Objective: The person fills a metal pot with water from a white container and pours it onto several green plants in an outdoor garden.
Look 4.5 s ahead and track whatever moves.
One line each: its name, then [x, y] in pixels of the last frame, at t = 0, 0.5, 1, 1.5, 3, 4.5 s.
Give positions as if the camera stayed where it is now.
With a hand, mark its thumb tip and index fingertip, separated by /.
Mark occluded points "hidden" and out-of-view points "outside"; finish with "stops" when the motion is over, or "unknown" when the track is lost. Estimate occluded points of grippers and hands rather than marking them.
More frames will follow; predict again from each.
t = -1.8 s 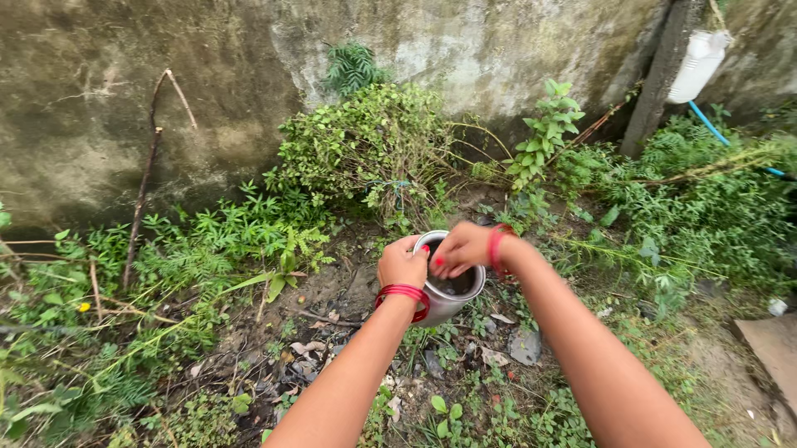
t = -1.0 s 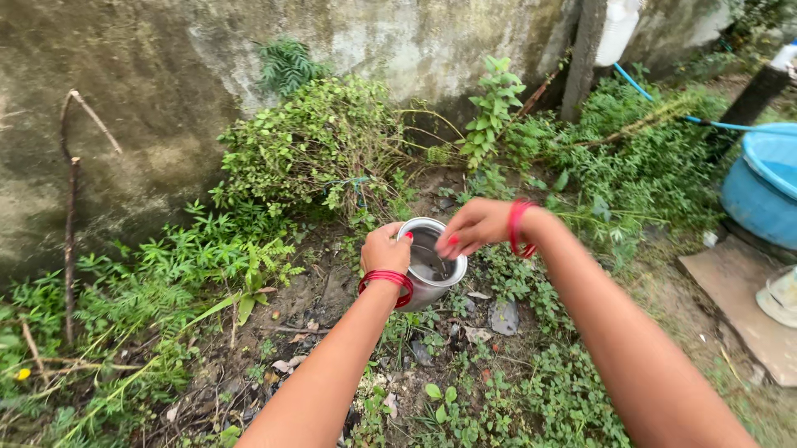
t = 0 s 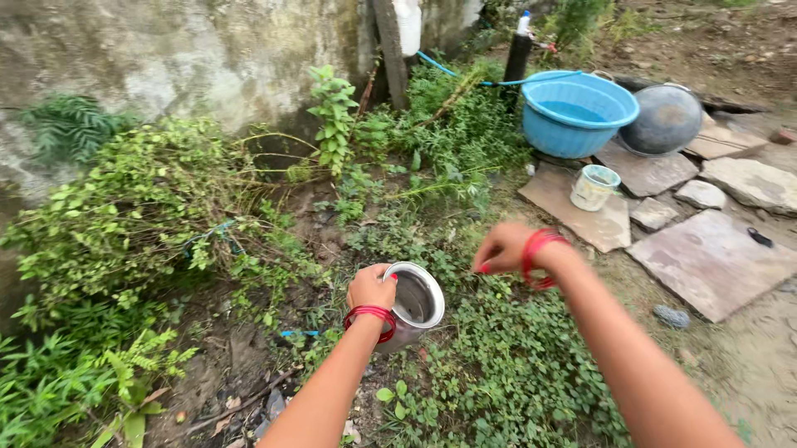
small metal pot: [407, 305] [430, 308] [387, 289] [327, 269] [184, 194] [233, 233]
left hand: [393, 274]/[390, 266] [419, 277]/[420, 265] [370, 263]/[368, 254] [305, 245]/[304, 237] [151, 177]/[145, 174] [204, 229]/[196, 227]
right hand: [484, 270]/[481, 269] [438, 322]/[431, 316] [448, 246]/[443, 241] [335, 277]/[322, 276] [197, 212]/[185, 218] [237, 235]/[234, 240]

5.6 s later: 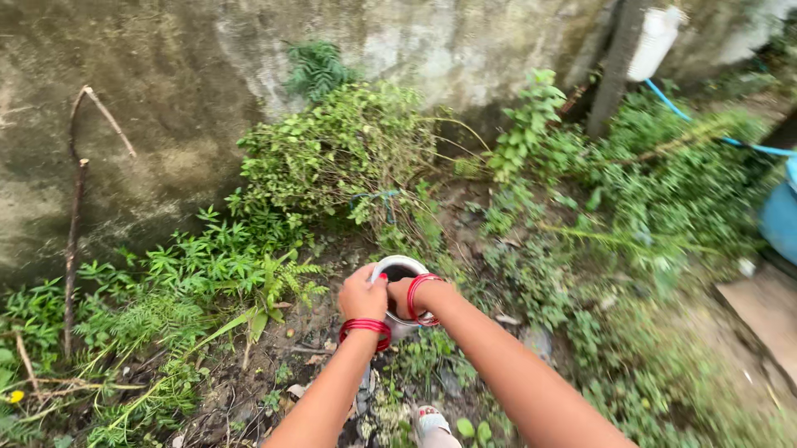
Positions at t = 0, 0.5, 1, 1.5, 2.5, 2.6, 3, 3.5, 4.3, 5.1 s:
small metal pot: [401, 296] [536, 411] outside outside outside outside outside outside outside outside
left hand: [383, 277]/[378, 266] [524, 378]/[520, 360] [657, 439]/[648, 418] outside outside outside outside outside outside outside
right hand: [405, 314]/[395, 307] [512, 401]/[509, 393] outside outside outside outside outside outside outside outside

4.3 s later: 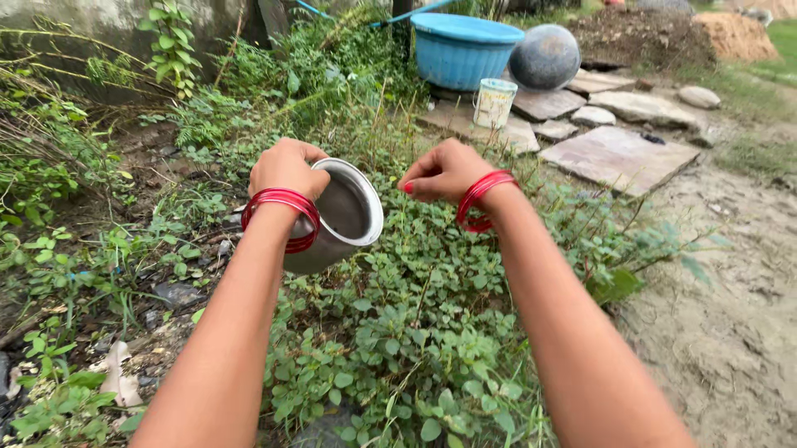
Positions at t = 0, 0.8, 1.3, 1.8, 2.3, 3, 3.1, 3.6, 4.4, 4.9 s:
small metal pot: [331, 217] [371, 244] [386, 241] [334, 233] [370, 237] [345, 230] [340, 233] [375, 232] [352, 225] [365, 230]
left hand: [315, 179]/[325, 156] [383, 207]/[388, 196] [387, 195]/[387, 184] [327, 190]/[322, 181] [378, 189]/[381, 178] [337, 186]/[335, 177] [332, 186]/[328, 179] [374, 179]/[373, 169] [342, 178]/[341, 172] [362, 181]/[363, 171]
right hand: [411, 190]/[408, 188] [392, 252]/[379, 235] [394, 231]/[394, 239] [414, 195]/[412, 209] [375, 241]/[365, 231] [429, 219]/[427, 223] [443, 217]/[444, 220] [378, 231]/[362, 222] [403, 197]/[399, 193] [369, 234]/[360, 230]

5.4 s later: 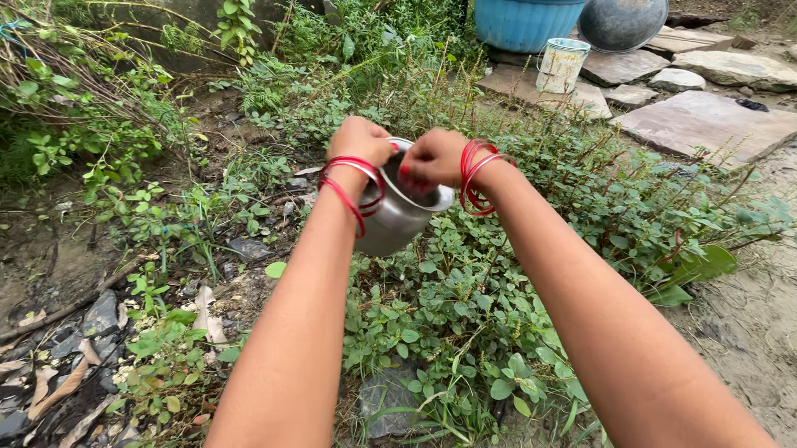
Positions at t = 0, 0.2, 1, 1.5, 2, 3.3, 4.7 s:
small metal pot: [398, 200] [329, 185] [418, 195] [399, 196] [437, 202] [445, 200] [422, 187]
left hand: [393, 148]/[390, 141] [312, 138]/[309, 134] [423, 146]/[423, 137] [391, 148]/[388, 142] [438, 154]/[436, 148] [447, 149]/[443, 144] [419, 136]/[418, 131]
right hand: [411, 171]/[411, 177] [383, 178]/[381, 193] [406, 210]/[410, 208] [486, 164]/[480, 180] [524, 173]/[517, 193] [498, 173]/[487, 185] [479, 149]/[471, 169]

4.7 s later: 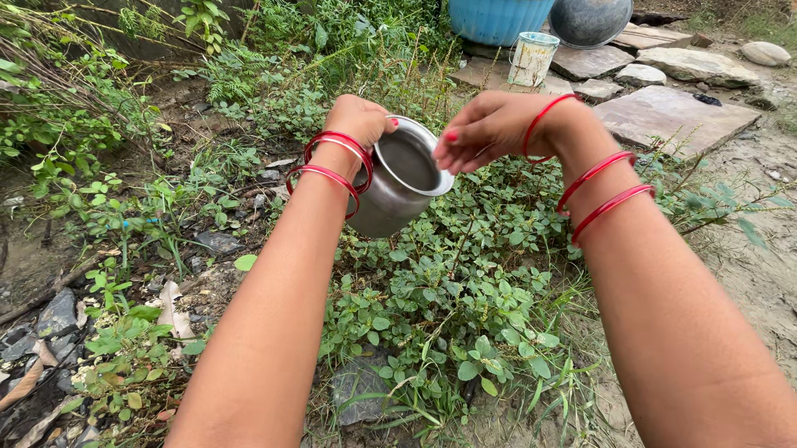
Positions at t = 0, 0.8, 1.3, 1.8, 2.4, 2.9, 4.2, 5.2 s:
small metal pot: [396, 178] [307, 185] [273, 200] [338, 206] [268, 202] [280, 201] [358, 185] [323, 194]
left hand: [393, 126]/[392, 121] [296, 131]/[274, 132] [248, 148]/[240, 145] [336, 158]/[344, 150] [250, 156]/[244, 151] [263, 148]/[260, 144] [360, 139]/[368, 129] [309, 151]/[305, 147]
right hand: [449, 138]/[442, 158] [341, 126]/[345, 158] [325, 147]/[325, 157] [313, 210]/[301, 198] [316, 188]/[311, 205] [330, 222]/[311, 203] [353, 212]/[343, 196] [395, 129]/[401, 135]

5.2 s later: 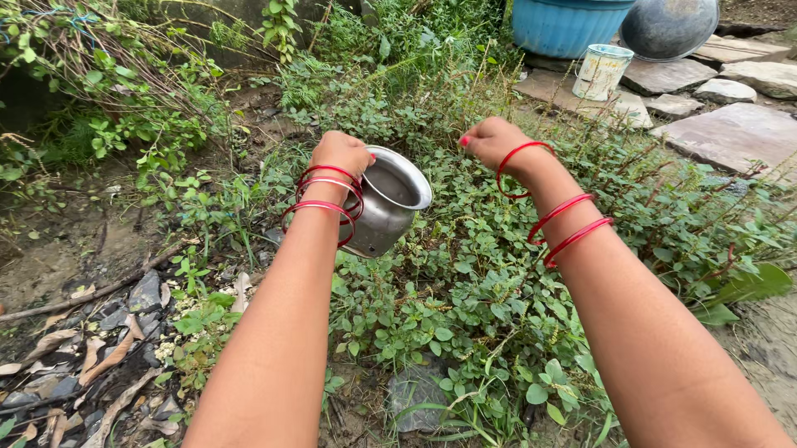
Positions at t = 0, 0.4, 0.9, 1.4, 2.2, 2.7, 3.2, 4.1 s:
small metal pot: [382, 202] [435, 204] [449, 213] [443, 205] [488, 200] [453, 206] [474, 203] [462, 200]
left hand: [372, 159]/[368, 155] [431, 156]/[436, 151] [460, 167]/[464, 158] [443, 160]/[442, 153] [498, 152]/[500, 144] [445, 158]/[446, 157] [470, 152]/[467, 151] [459, 148]/[454, 148]
right hand: [460, 141]/[463, 147] [428, 168]/[422, 185] [453, 231]/[435, 224] [565, 118]/[548, 127] [476, 215]/[466, 209] [534, 164]/[527, 185] [506, 171]/[494, 185] [619, 97]/[606, 118]

